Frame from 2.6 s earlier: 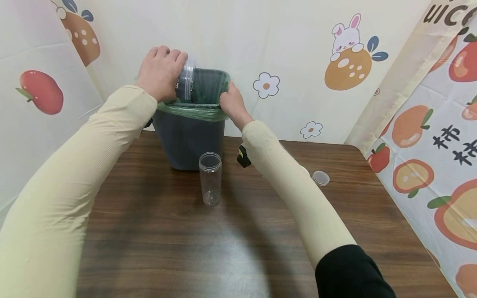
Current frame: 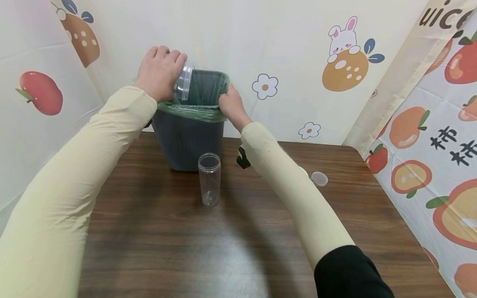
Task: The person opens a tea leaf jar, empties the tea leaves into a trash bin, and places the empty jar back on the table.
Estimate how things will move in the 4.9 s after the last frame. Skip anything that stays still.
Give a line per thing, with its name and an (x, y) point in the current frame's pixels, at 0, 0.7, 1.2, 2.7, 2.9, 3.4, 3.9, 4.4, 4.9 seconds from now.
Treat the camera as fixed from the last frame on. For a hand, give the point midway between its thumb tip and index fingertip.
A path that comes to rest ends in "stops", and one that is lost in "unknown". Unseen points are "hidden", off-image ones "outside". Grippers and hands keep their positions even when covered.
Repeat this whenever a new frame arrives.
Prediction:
wide clear plastic jar: (179, 80) (180, 81) (183, 82) (185, 80) (187, 76) (183, 69) (196, 73) (210, 79) (230, 88)
left hand: (175, 75) (175, 70) (179, 73) (180, 72) (182, 74) (183, 66) (194, 63) (206, 70) (226, 81)
right hand: (223, 87) (223, 88) (223, 88) (222, 87) (222, 87) (219, 82) (209, 69) (220, 76) (242, 84)

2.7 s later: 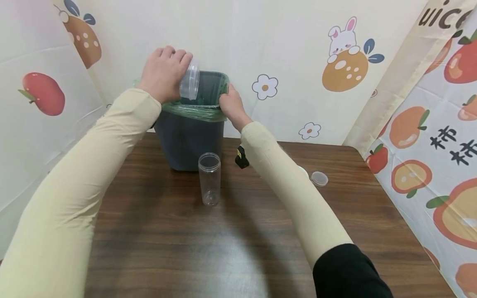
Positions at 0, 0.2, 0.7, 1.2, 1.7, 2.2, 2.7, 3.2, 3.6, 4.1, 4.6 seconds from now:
wide clear plastic jar: (186, 80) (188, 77) (184, 70) (196, 74) (211, 80) (231, 89) (248, 106) (261, 127) (270, 139) (275, 155) (269, 172)
left hand: (181, 73) (183, 75) (184, 67) (195, 64) (206, 71) (227, 81) (244, 103) (259, 123) (267, 136) (273, 152) (267, 172)
right hand: (223, 88) (223, 87) (219, 83) (209, 70) (221, 76) (242, 84) (257, 102) (270, 123) (279, 136) (285, 152) (277, 172)

